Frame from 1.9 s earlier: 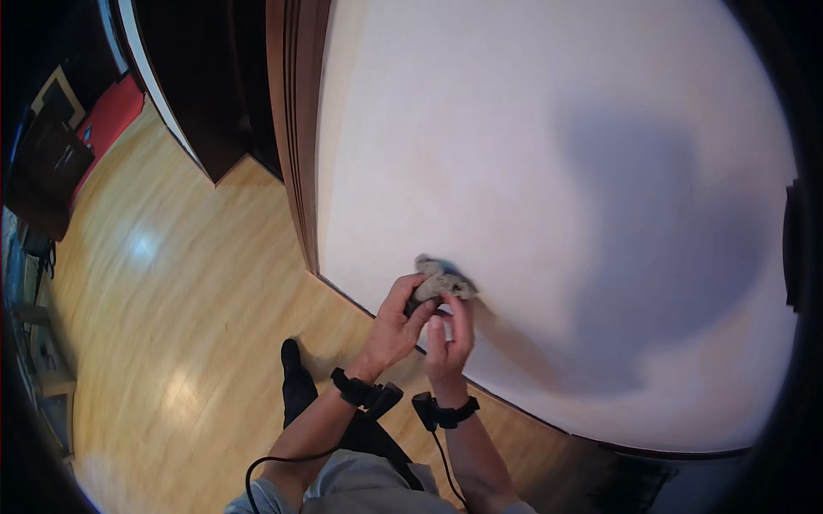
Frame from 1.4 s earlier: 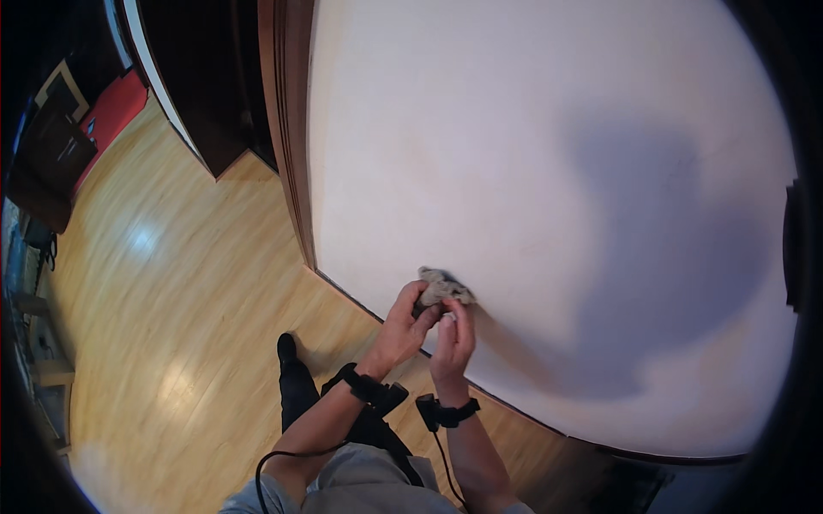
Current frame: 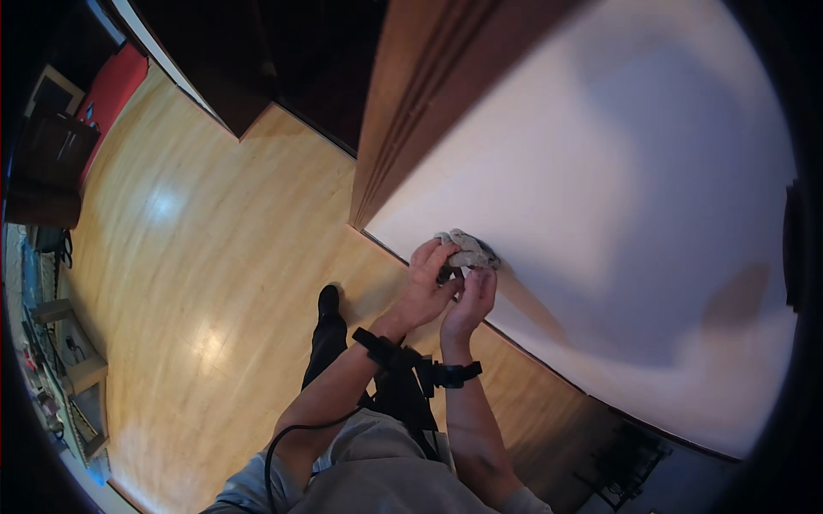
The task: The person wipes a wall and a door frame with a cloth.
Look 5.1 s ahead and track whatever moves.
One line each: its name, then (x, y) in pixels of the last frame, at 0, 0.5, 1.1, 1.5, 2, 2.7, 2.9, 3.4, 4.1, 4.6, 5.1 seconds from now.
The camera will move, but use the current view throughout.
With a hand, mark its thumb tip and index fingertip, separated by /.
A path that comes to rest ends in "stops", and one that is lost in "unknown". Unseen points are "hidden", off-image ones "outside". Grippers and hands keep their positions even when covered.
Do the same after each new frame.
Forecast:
gray cloth: (465, 253) (399, 209) (523, 303) (555, 314) (465, 228) (431, 217) (458, 237) (576, 308) (532, 251) (421, 168) (451, 194)
left hand: (456, 284)/(454, 246) (393, 243)/(385, 199) (511, 332)/(513, 291) (534, 339)/(545, 302) (454, 270)/(447, 215) (425, 255)/(425, 201) (449, 279)/(447, 221) (554, 341)/(569, 296) (513, 285)/(517, 236) (405, 206)/(401, 157) (446, 239)/(435, 180)
right hand: (476, 270)/(472, 264) (393, 228)/(401, 210) (524, 319)/(526, 305) (556, 328)/(556, 313) (465, 252)/(465, 232) (430, 251)/(440, 219) (459, 267)/(466, 241) (574, 323)/(577, 307) (529, 277)/(530, 254) (413, 201)/(427, 172) (440, 230)/(453, 199)

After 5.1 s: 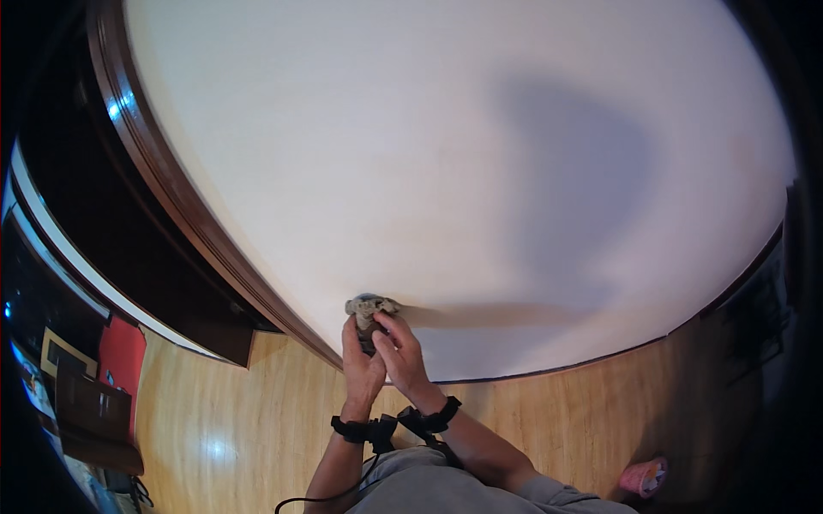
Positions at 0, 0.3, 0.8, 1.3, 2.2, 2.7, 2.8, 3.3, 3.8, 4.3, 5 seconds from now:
gray cloth: (370, 314) (385, 303) (444, 281) (344, 277) (324, 273) (461, 257) (504, 257) (456, 247) (289, 221) (276, 238) (452, 262)
left hand: (386, 337)/(361, 312) (400, 327)/(377, 301) (447, 317)/(428, 280) (351, 307)/(329, 277) (328, 301)/(313, 274) (467, 300)/(443, 261) (506, 300)/(489, 260) (457, 292)/(436, 252) (309, 264)/(278, 230) (294, 275)/(269, 244) (448, 304)/(438, 267)
right hand: (375, 335)/(374, 315) (393, 316)/(392, 303) (458, 294)/(450, 277) (356, 293)/(355, 278) (326, 305)/(329, 279) (470, 288)/(468, 265) (517, 282)/(509, 263) (472, 277)/(464, 253) (288, 255)/(298, 222) (268, 278)/(284, 243) (455, 290)/(455, 268)

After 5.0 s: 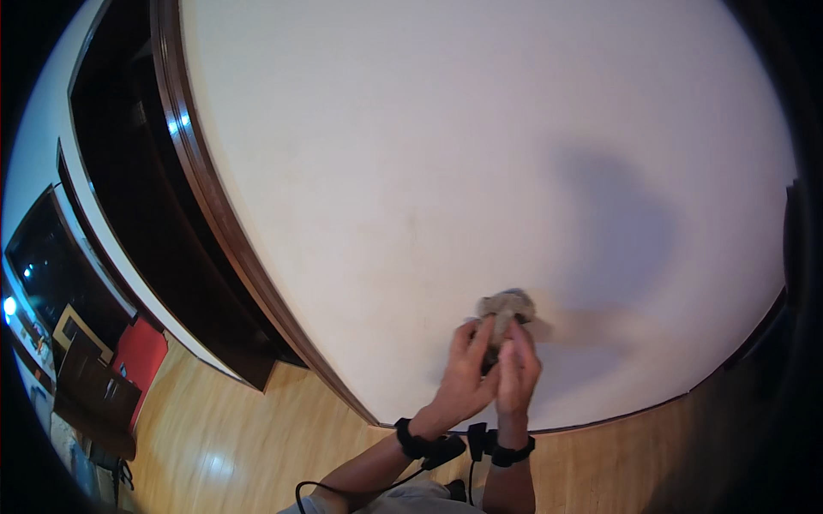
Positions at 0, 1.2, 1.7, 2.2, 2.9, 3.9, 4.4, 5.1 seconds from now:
gray cloth: (505, 314) (319, 263) (319, 252) (309, 241) (231, 231) (170, 222) (190, 212) (185, 211)
left hand: (496, 361)/(488, 318) (338, 303)/(316, 270) (335, 304)/(310, 258) (272, 297)/(287, 248) (217, 283)/(214, 245) (161, 266)/(173, 237) (167, 278)/(186, 231) (173, 265)/(184, 231)
right hand: (507, 344)/(507, 321) (302, 295)/(321, 263) (296, 290)/(321, 260) (305, 281)/(330, 252) (230, 253)/(243, 236) (166, 248)/(169, 223) (187, 238)/(207, 219) (185, 234)/(189, 209)

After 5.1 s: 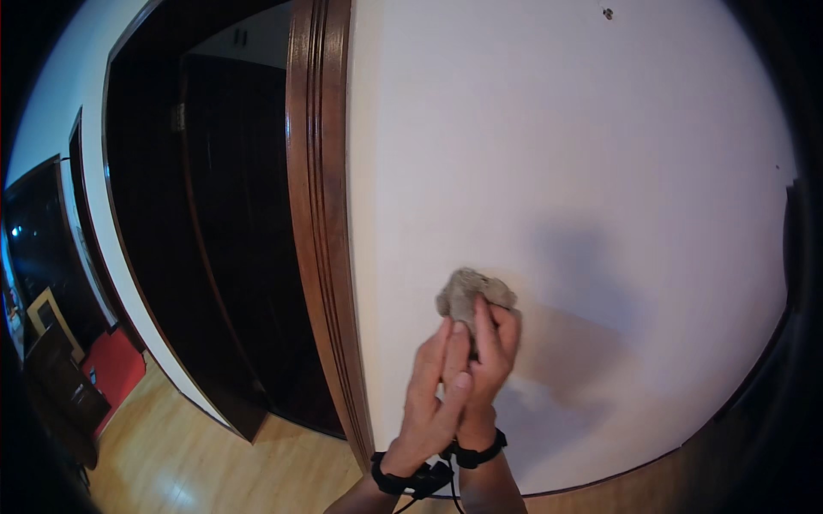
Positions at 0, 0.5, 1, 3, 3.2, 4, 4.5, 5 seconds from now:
gray cloth: (473, 299) (371, 299) (519, 316) (539, 317) (623, 319) (504, 224) (412, 266) (566, 300)
left hand: (471, 374)/(447, 323) (356, 355)/(355, 323) (528, 371)/(504, 336) (544, 388)/(518, 351) (612, 389)/(606, 346) (487, 349)/(471, 298) (403, 364)/(400, 333) (567, 383)/(556, 348)
right hand: (462, 328)/(478, 298) (362, 329)/(375, 294) (516, 343)/(530, 316) (537, 338)/(545, 312) (617, 336)/(624, 316) (492, 249)/(506, 215) (400, 295)/(410, 259) (564, 320)/(572, 294)

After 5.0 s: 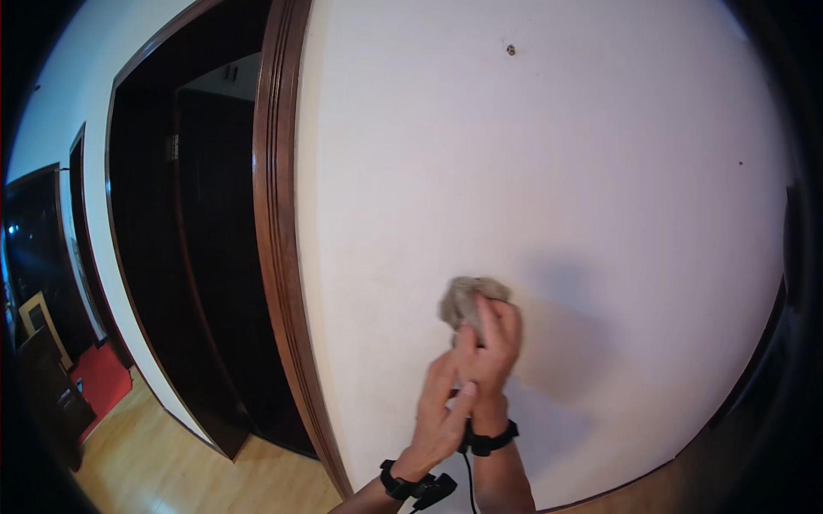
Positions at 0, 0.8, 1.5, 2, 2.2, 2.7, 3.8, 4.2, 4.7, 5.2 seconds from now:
gray cloth: (472, 305) (486, 230) (332, 267) (372, 319) (410, 217) (345, 336) (393, 238) (361, 354) (458, 209) (367, 212)
left hand: (472, 386)/(463, 351) (443, 358)/(450, 321) (309, 345)/(332, 324) (342, 386)/(362, 381) (351, 387)/(373, 383) (345, 388)/(368, 384) (343, 388)/(364, 386) (353, 390)/(375, 391) (359, 396)/(378, 399) (358, 396)/(380, 396)
right hand: (472, 324)/(477, 298) (484, 247)/(496, 221) (334, 292)/(327, 261) (383, 339)/(369, 317) (423, 231)/(414, 202) (344, 352)/(335, 333) (408, 254)/(391, 238) (357, 371)/(348, 357) (465, 233)/(448, 203) (385, 232)/(365, 200)

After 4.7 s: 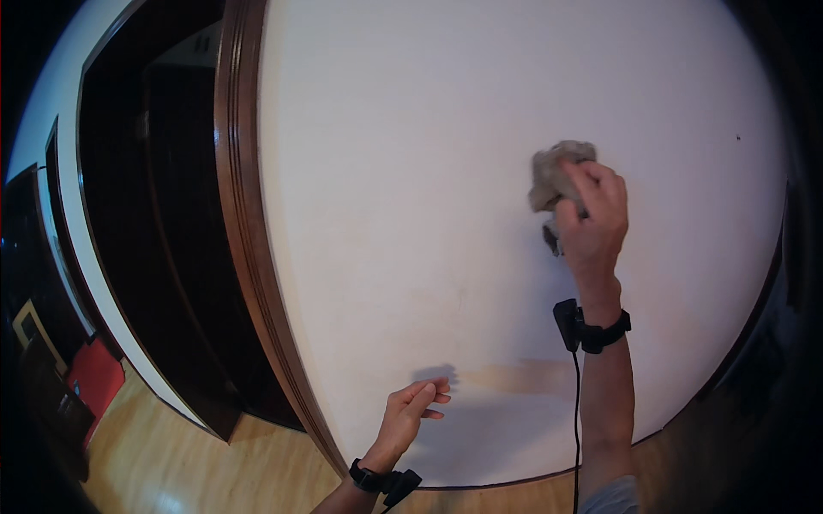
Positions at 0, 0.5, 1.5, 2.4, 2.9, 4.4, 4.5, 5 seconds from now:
gray cloth: (562, 181) (490, 179) (404, 305) (435, 165) (407, 304) (413, 350) (409, 374) (411, 363)
left hand: (432, 383)/(445, 381) (440, 385)/(455, 379) (425, 381)/(448, 378) (424, 380)/(445, 369) (420, 380)/(439, 364) (407, 376)/(390, 348) (400, 391)/(389, 372) (400, 380)/(387, 356)
right hand: (566, 206)/(555, 173) (509, 203)/(493, 164) (424, 332)/(400, 303) (453, 197)/(431, 160) (419, 334)/(402, 304) (412, 387)/(411, 352) (407, 406)/(403, 376) (413, 398)/(410, 369)

